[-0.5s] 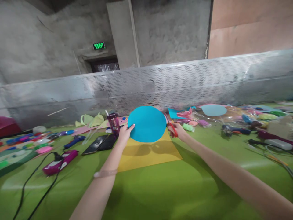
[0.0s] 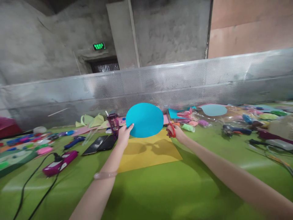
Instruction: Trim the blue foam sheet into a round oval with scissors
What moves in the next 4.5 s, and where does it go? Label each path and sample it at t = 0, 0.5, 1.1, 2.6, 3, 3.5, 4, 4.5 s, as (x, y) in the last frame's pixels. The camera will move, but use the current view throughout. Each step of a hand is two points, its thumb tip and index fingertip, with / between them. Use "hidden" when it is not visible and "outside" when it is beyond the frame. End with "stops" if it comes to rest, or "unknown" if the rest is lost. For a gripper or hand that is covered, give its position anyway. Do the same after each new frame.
blue foam oval: (145, 120) (147, 121) (151, 138) (150, 137) (150, 137) stops
red-handled scissors: (171, 126) (169, 128) (174, 131) stops
left hand: (134, 123)/(133, 122) (135, 124)/(135, 123) (139, 128)/(140, 127) stops
right hand: (166, 127)/(168, 129) (164, 128)/(166, 130) (171, 132)/(171, 133) stops

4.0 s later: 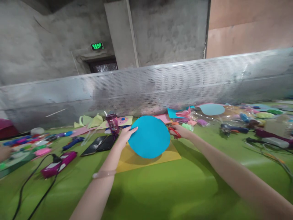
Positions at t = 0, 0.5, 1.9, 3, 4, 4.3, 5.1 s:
red-handled scissors: (173, 131) (173, 131) (173, 131) (171, 124) (172, 129) stops
right hand: (170, 133)/(172, 134) (168, 133)/(171, 134) (170, 134)/(172, 134) (165, 125)/(169, 127) (168, 130)/(170, 130) stops

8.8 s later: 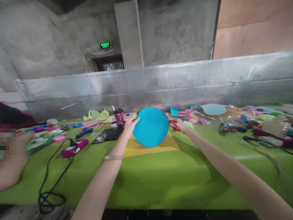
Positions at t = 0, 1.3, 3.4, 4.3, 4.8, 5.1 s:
blue foam oval: (151, 127) (152, 129) (153, 135) (152, 142) (153, 124) (145, 122)
red-handled scissors: (174, 124) (175, 123) (177, 126) (166, 125) (175, 117) (173, 117)
left hand: (140, 118)/(140, 118) (141, 118)/(141, 119) (144, 122)/(144, 122) (148, 126)/(148, 124) (142, 120)/(141, 121) (134, 115)/(134, 116)
right hand: (170, 125)/(170, 127) (172, 125)/(171, 126) (176, 128)/(177, 129) (164, 128)/(165, 127) (172, 116)/(174, 118) (171, 117)/(175, 121)

